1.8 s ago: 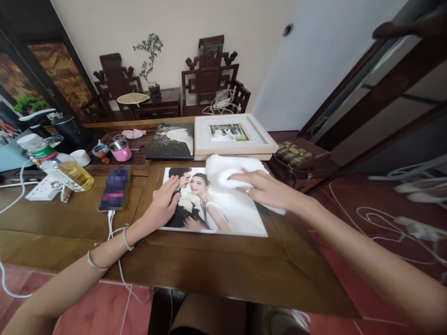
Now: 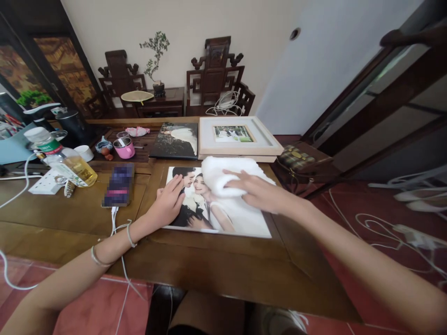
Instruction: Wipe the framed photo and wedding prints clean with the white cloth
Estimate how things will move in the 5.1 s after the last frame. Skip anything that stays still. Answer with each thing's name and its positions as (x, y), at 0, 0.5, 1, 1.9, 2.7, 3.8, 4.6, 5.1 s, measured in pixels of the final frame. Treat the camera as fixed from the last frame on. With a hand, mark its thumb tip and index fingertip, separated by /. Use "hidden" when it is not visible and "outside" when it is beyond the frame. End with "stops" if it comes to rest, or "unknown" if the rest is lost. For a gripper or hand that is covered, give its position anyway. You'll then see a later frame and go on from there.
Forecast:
white fluffy cloth: (233, 177) (248, 227) (230, 180) (246, 206) (239, 229) (220, 198) (225, 232) (209, 193)
left hand: (183, 194)/(187, 181) (183, 193)/(187, 180) (182, 194)/(187, 181) (183, 194)/(187, 181) (181, 193)/(186, 181) (180, 193)/(186, 180) (180, 193)/(186, 181) (176, 182)/(182, 172)
right hand: (249, 194)/(222, 192) (269, 252)/(240, 261) (246, 196)/(217, 194) (268, 232)/(235, 227) (269, 262)/(224, 258) (223, 226)/(200, 215) (254, 270)/(218, 267) (214, 221)/(190, 217)

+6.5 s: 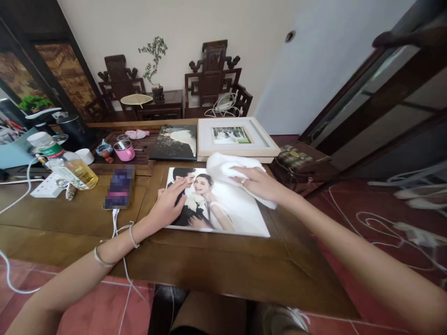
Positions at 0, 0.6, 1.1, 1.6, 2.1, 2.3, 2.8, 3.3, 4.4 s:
white fluffy cloth: (239, 174) (248, 228) (242, 175) (254, 234) (239, 173) (242, 184) (247, 219) (239, 186) (223, 186)
right hand: (232, 176)/(222, 173) (276, 263)/(246, 261) (242, 181)/(227, 176) (284, 270)/(256, 272) (236, 176)/(227, 172) (245, 196)/(231, 192) (266, 251)/(239, 248) (243, 205)/(226, 204) (226, 205)/(209, 204)

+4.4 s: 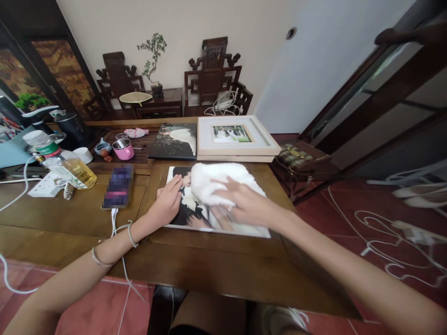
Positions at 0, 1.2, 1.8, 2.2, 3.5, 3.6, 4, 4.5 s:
white fluffy cloth: (223, 185) (224, 216) (226, 177) (204, 222) (238, 173) (241, 175) (249, 230) (238, 172)
left hand: (179, 193)/(185, 179) (180, 193)/(187, 180) (180, 191)/(184, 179) (177, 183)/(181, 174) (186, 196)/(187, 182) stops
right hand: (226, 204)/(208, 203) (237, 248)/(209, 246) (217, 197)/(202, 189) (221, 256)/(192, 258) (232, 171)/(224, 172) (238, 182)/(230, 180) (269, 265)/(251, 263) (231, 176)/(226, 179)

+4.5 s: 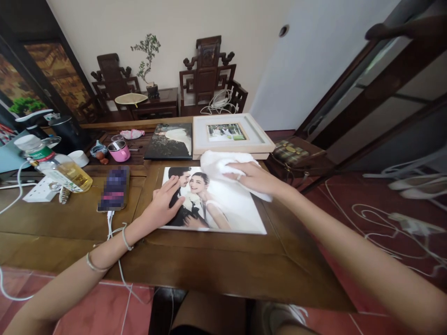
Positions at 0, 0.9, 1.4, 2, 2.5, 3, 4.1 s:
white fluffy cloth: (233, 171) (234, 171) (240, 220) (221, 169) (224, 224) (215, 170) (206, 169)
right hand: (225, 175)/(220, 178) (226, 173)/(220, 173) (247, 251)/(242, 257) (217, 182)/(206, 183) (234, 257)/(215, 256) (209, 181)/(198, 183) (200, 181)/(188, 184)

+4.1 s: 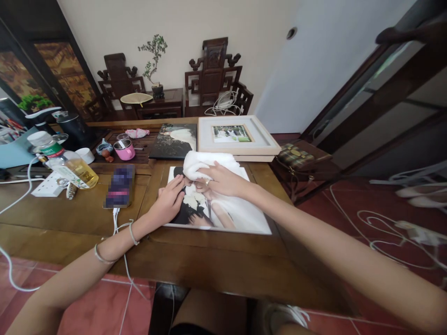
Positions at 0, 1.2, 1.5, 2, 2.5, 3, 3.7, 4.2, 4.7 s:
white fluffy cloth: (212, 169) (205, 221) (229, 202) (189, 172) (246, 176) (253, 227) (242, 174) (253, 231) (242, 214)
left hand: (183, 193)/(189, 181) (177, 183)/(183, 173) (185, 192)/(191, 181) (187, 195)/(192, 184) (185, 193)/(191, 182) stops
right hand: (206, 181)/(193, 183) (215, 253)/(193, 253) (233, 218)/(221, 219) (177, 170)/(175, 174) (239, 174)/(233, 178) (264, 257)/(258, 262) (235, 170)/(229, 174) (260, 265)/(251, 269) unknown

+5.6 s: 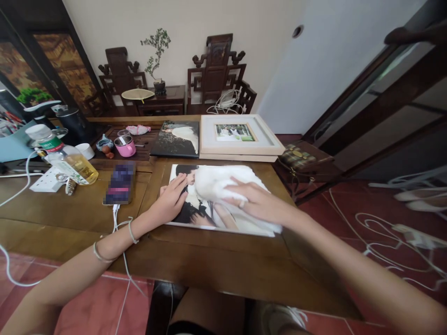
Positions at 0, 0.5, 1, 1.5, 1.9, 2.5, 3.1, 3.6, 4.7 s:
white fluffy cloth: (230, 189) (226, 192) (223, 195) (215, 182) (226, 204) (202, 217) (208, 173) (227, 173) (255, 179)
left hand: (185, 193)/(192, 179) (185, 193)/(191, 179) (184, 193)/(190, 180) (182, 191)/(189, 179) (182, 192)/(190, 181) (176, 178)/(183, 169) (185, 191)/(192, 181) stops
right hand: (225, 200)/(216, 198) (222, 210)/(210, 211) (220, 212)/(206, 213) (212, 199)/(196, 199) (230, 226)/(215, 228) (207, 249)/(186, 246) (202, 175)/(200, 182) (218, 168)/(213, 170) (249, 181)/(252, 189)

